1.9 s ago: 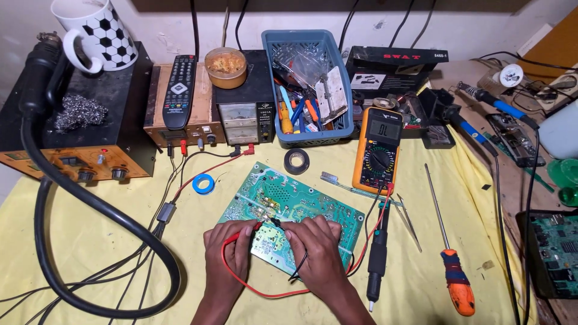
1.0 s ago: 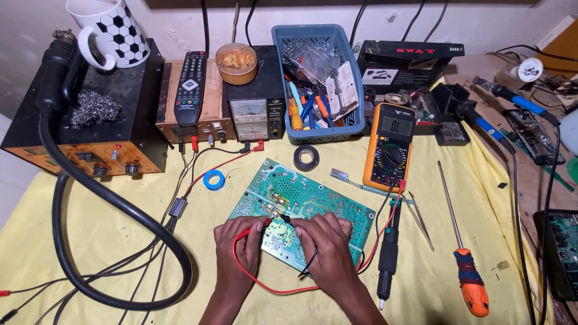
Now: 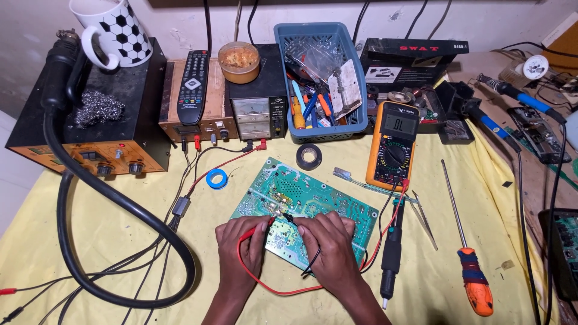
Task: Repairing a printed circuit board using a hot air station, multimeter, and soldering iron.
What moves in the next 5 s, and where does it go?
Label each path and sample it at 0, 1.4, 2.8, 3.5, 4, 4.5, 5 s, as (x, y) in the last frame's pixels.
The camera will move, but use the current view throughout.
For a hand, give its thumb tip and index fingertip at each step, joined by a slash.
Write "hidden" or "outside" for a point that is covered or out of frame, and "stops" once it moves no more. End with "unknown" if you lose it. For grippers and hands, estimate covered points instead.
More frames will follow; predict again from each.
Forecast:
red multimeter probe: (258, 227) (257, 227) (254, 227) outside outside outside outside
black multimeter probe: (298, 225) (297, 225) (299, 220) (433, 293) (415, 311) (404, 321) (382, 310)
left hand: (262, 225)/(271, 220) (260, 224)/(270, 219) (259, 228)/(265, 214) outside/(300, 300) unknown
right hand: (301, 228)/(294, 222) (301, 229)/(294, 222) (304, 229)/(297, 215) (435, 309)/(418, 294) unknown

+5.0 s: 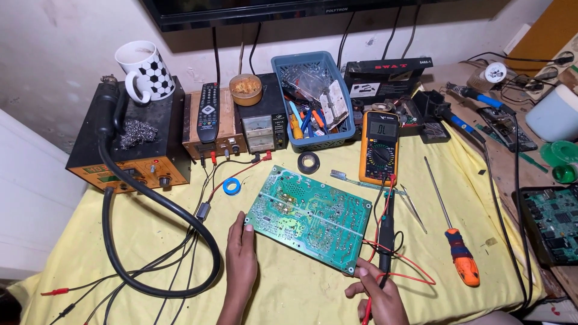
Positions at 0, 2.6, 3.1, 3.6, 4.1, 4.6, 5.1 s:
green printed circuit board: (310, 217) (332, 222) stops
red multimeter probe: (369, 307) hidden hidden (341, 303) (281, 228) stops
black multimeter probe: (380, 287) hidden hidden hidden (342, 223) (329, 226) (329, 226)

